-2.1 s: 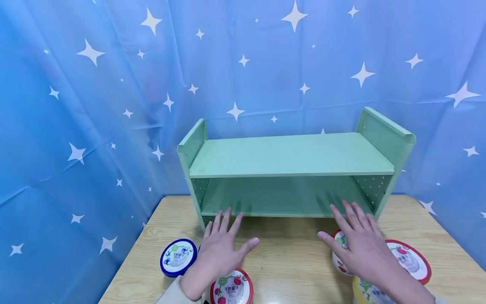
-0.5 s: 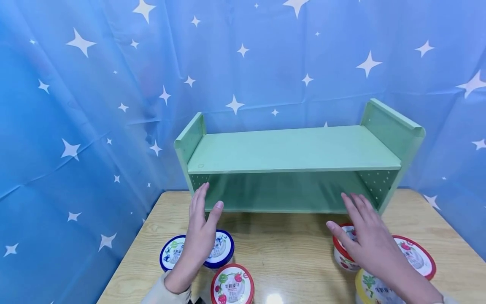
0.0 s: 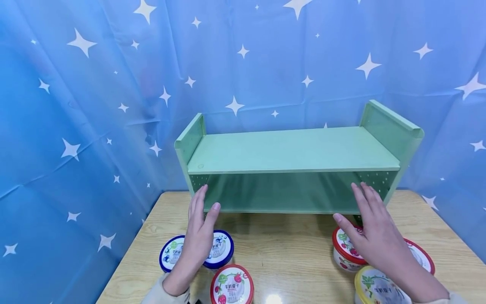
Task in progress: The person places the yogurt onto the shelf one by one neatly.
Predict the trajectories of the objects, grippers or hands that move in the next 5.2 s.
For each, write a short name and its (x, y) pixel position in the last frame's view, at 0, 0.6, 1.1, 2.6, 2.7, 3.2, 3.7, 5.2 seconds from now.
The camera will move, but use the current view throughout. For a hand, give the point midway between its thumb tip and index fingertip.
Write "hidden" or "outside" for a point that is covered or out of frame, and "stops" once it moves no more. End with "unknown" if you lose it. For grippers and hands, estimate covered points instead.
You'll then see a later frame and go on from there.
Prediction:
left hand: (217, 193) (208, 191) (194, 185) (184, 148) (184, 146) (189, 139) stops

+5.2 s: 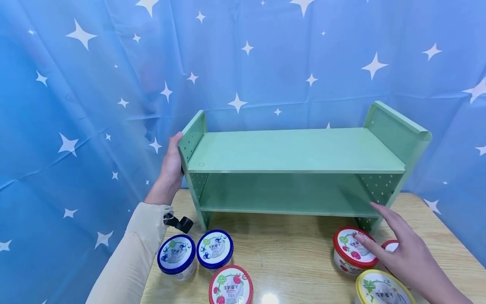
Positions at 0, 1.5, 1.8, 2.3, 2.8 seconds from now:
right hand: (370, 220) (412, 232) (425, 238) (440, 247) unknown

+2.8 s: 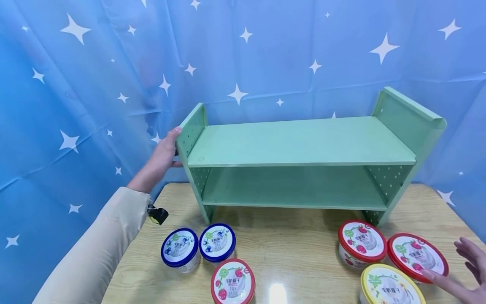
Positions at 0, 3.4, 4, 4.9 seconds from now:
strawberry yogurt cup with red lid: (414, 262) (423, 258) (430, 249) (422, 237)

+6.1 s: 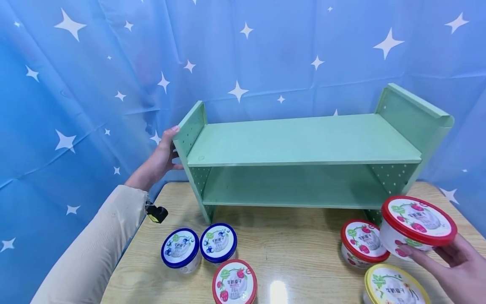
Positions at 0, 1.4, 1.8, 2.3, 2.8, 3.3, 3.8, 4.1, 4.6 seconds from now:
strawberry yogurt cup with red lid: (415, 227) (375, 222) (368, 219) (355, 214) (351, 212) (337, 207) (327, 201) (321, 196) (310, 193)
right hand: (425, 228) (385, 227) (377, 221) (366, 216) (361, 213) (345, 211) (337, 206) (330, 201) (320, 197)

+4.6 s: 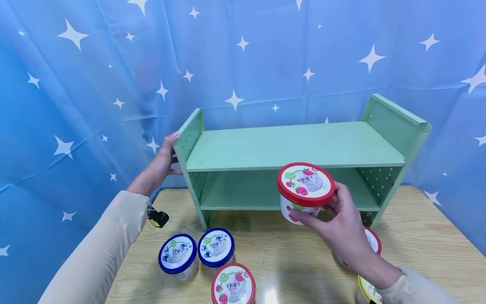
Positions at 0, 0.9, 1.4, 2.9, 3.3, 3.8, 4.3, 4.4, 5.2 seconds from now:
strawberry yogurt cup with red lid: (305, 193) (287, 186) (277, 180) (256, 163) (250, 159) (245, 153) (240, 148) (241, 147) (233, 145)
right hand: (314, 197) (297, 191) (286, 185) (265, 168) (258, 163) (254, 155) (250, 150) (249, 149) (241, 146)

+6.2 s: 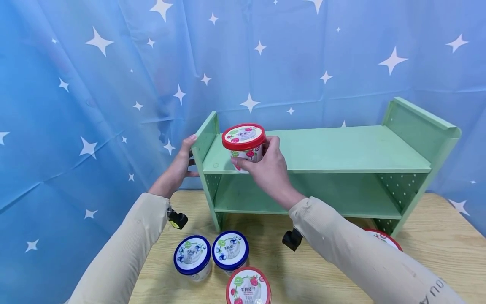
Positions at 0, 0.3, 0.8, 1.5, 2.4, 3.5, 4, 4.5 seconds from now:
strawberry yogurt cup with red lid: (245, 148) (244, 149) (239, 149) (238, 149) (235, 146) stops
right hand: (252, 149) (252, 149) (249, 150) (252, 154) (250, 151) (252, 151) (256, 152) (263, 153)

